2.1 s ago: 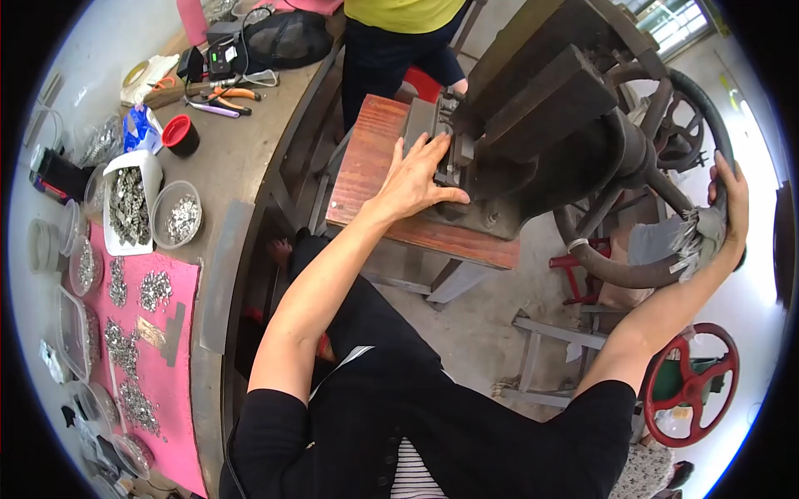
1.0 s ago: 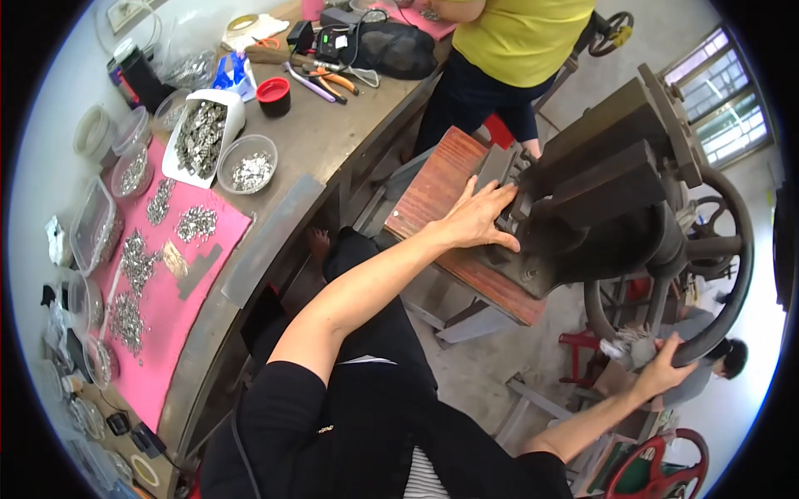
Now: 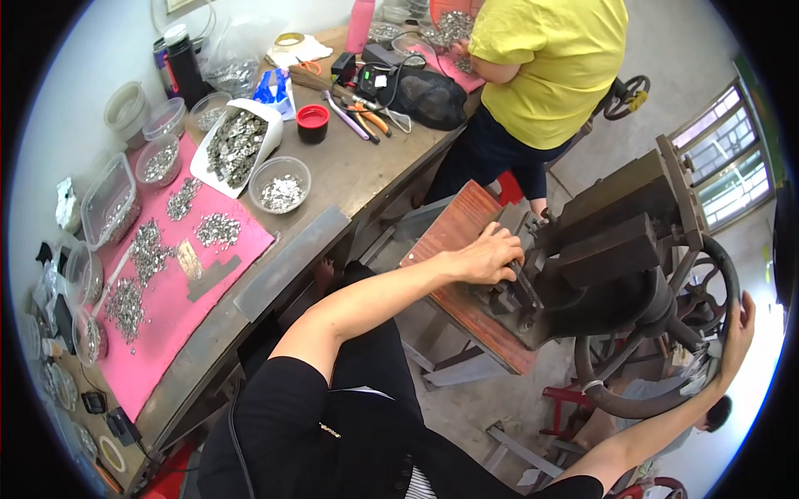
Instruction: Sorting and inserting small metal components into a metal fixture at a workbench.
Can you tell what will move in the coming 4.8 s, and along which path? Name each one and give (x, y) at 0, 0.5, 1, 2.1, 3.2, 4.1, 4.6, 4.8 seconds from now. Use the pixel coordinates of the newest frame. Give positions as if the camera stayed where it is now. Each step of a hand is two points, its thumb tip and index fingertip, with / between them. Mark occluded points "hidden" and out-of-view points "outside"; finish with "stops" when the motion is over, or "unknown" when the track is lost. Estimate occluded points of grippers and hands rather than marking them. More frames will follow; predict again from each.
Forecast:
long metal fixture: (516, 274) (346, 277) (205, 335) (202, 332) stops
clear rectangular plastic container: (110, 202) (110, 202) (110, 202) (110, 202) (193, 125) (463, 89) (490, 104) (494, 119)
left hand: (511, 280)/(517, 265) (328, 296)/(314, 280) (199, 354)/(185, 345) (198, 339)/(188, 326) (190, 337)/(187, 329) stops
right hand: (738, 307)/(743, 296) (393, 300)/(401, 262) (233, 321)/(227, 304) (143, 220)/(155, 212) (241, 141)/(240, 142) (475, 109)/(469, 108) (497, 123)/(490, 122) (501, 134)/(495, 132)

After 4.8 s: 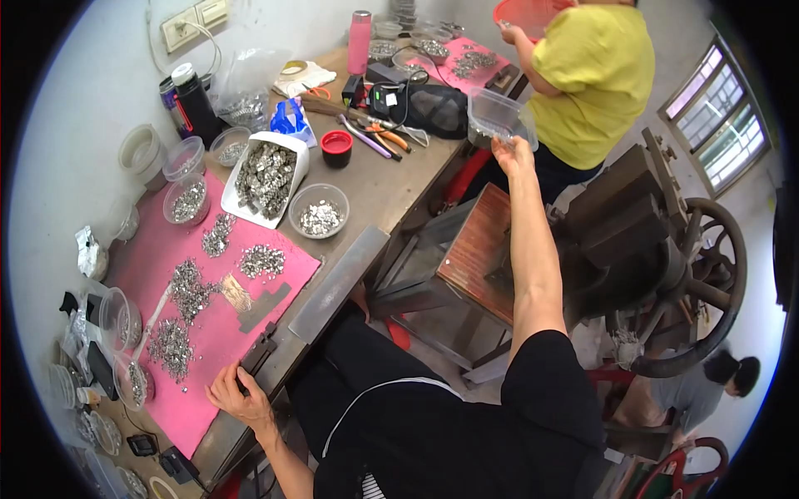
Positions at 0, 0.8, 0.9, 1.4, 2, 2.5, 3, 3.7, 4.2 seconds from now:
long metal fixture: (252, 358) (248, 386) (248, 386) (247, 399) (258, 382) (265, 351) (266, 347) (245, 380) (249, 377)
clear rectangular plastic container: (501, 121) (498, 88) (488, 81) (463, 78) (434, 63) hidden hidden hidden hidden
left hand: (239, 370)/(235, 363) (230, 383)/(214, 376) (231, 379)/(215, 372) (229, 382)/(214, 376) (240, 384)/(225, 376) (263, 364)/(238, 359) (265, 359)/(250, 350) (228, 426)/(233, 413) (259, 376)/(226, 368)
right hand: (509, 134)/(502, 133) (500, 100)/(497, 97) (492, 94)/(489, 90) (467, 91)/(465, 93) (445, 73)/(450, 70) (287, 318)/(279, 308) (281, 343)/(264, 320) (278, 342)/(266, 321) (270, 335)/(259, 333)

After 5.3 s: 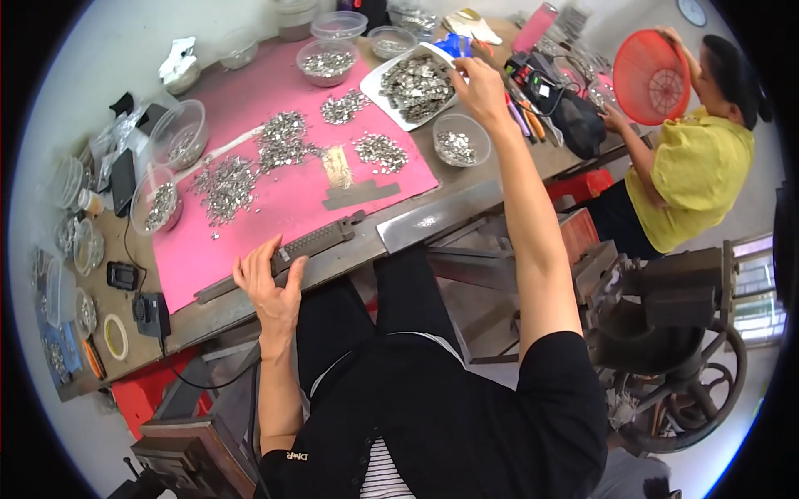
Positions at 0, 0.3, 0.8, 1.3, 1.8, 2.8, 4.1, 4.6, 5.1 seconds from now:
clear rectangular plastic container: hidden hidden (622, 108) (622, 108) (622, 108) (544, 182) (247, 70) (245, 77) (242, 104)
left hand: (300, 258)/(278, 236) (316, 241)/(316, 230) (310, 250)/(311, 243) (308, 252)/(309, 244) (338, 245)/(337, 233) (519, 202)/(508, 162) (229, 92)/(211, 83) (234, 99)/(234, 99) (303, 262)/(283, 241)
right hand: (451, 73)/(454, 64) (485, 135)/(483, 126) (574, 159)/(570, 155) (594, 154)/(585, 155) (616, 159)/(599, 167) (573, 225)/(571, 203) (291, 74)/(285, 57) (296, 75)/(294, 77) (375, 220)/(371, 197)

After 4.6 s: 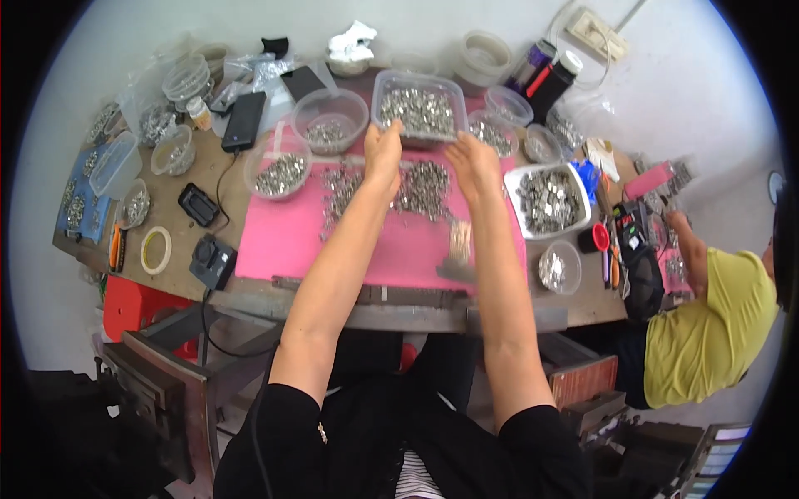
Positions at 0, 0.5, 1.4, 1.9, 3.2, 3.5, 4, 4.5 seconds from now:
clear rectangular plastic container: (418, 107) (420, 138) stops
left hand: (395, 119)/(391, 115) (394, 303)/(390, 279) (456, 262)/(460, 252) (478, 245)/(479, 241) (418, 289)/(419, 283) (414, 285)/(416, 279) (403, 285)/(405, 280) (406, 286)/(407, 280)
right hand: (458, 131)/(453, 130) (466, 295)/(473, 276) (498, 258)/(498, 252) (492, 258)/(496, 259) (497, 261)/(498, 256) (494, 262)/(495, 259) (492, 266)/(494, 261) (431, 294)/(428, 283)

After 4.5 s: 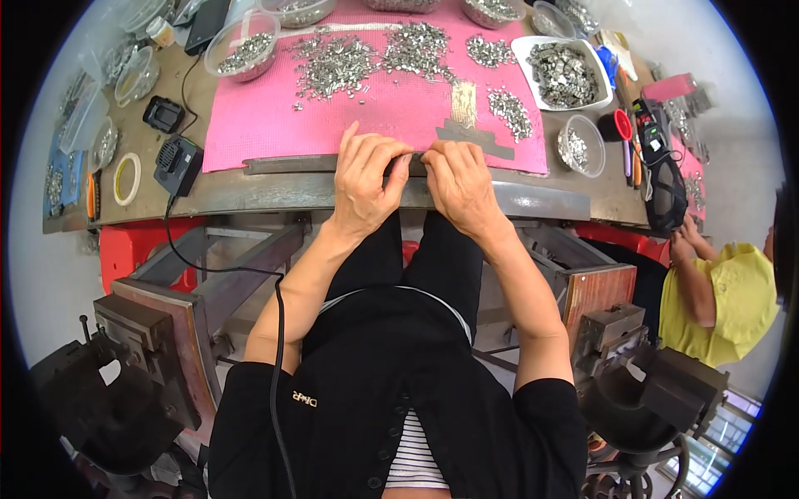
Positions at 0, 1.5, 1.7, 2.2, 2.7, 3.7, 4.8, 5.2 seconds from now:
left hand: (403, 157)/(404, 148) (340, 107)/(341, 100) (338, 102)/(335, 99) (344, 98)/(342, 95) (373, 153)/(372, 146) (354, 124)/(337, 91) (327, 113)/(320, 82) (245, 65)/(208, 75)
right hand: (434, 168)/(431, 154) (569, 141)/(570, 138) (582, 136)/(582, 132) (500, 145)/(504, 139) (495, 143)/(500, 139) (451, 164)/(452, 157) (375, 93)/(364, 84) (307, 44)/(312, 40)

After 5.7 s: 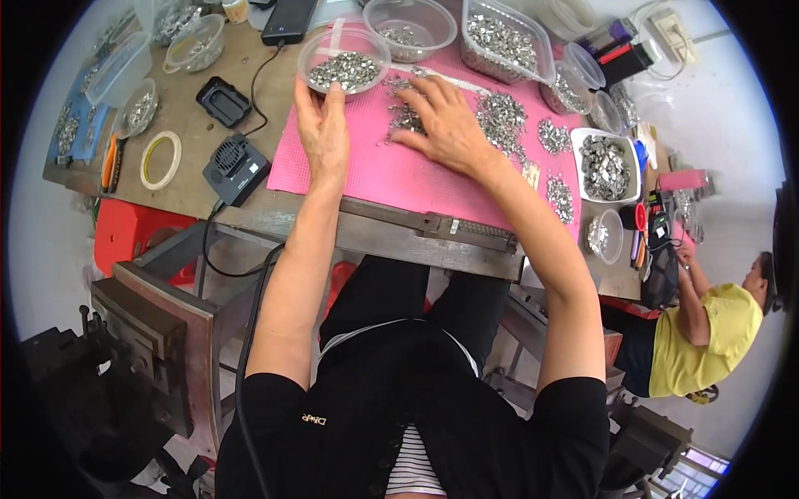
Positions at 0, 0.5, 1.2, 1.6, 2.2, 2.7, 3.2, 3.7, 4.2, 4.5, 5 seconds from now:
long metal fixture: (434, 225) (434, 225) (434, 225) (434, 225) (427, 221) (428, 222) (430, 236) (441, 322) (434, 324) stops
purple toothbrush: (634, 243) (634, 243) (634, 243) (633, 238) (630, 231) (622, 276) (542, 252) (488, 223) (456, 254) (462, 232) (492, 224)
left hand: (335, 83)/(309, 64) (336, 83)/(306, 64) (341, 188)/(323, 159) (369, 187)/(353, 157) (430, 244)/(432, 204) (436, 237)/(443, 206) (452, 257)/(450, 228) (459, 341)/(458, 316) (451, 343)/(449, 320) stops
right hand: (391, 138)/(400, 93) (457, 107)/(454, 102) (625, 273)/(625, 269) (633, 247)/(634, 243) (626, 238)/(630, 237) (612, 294)/(611, 293) (542, 273)/(549, 261) (488, 247)/(491, 218) (469, 270)/(467, 247) (478, 251)/(476, 226) (486, 250)/(483, 226)

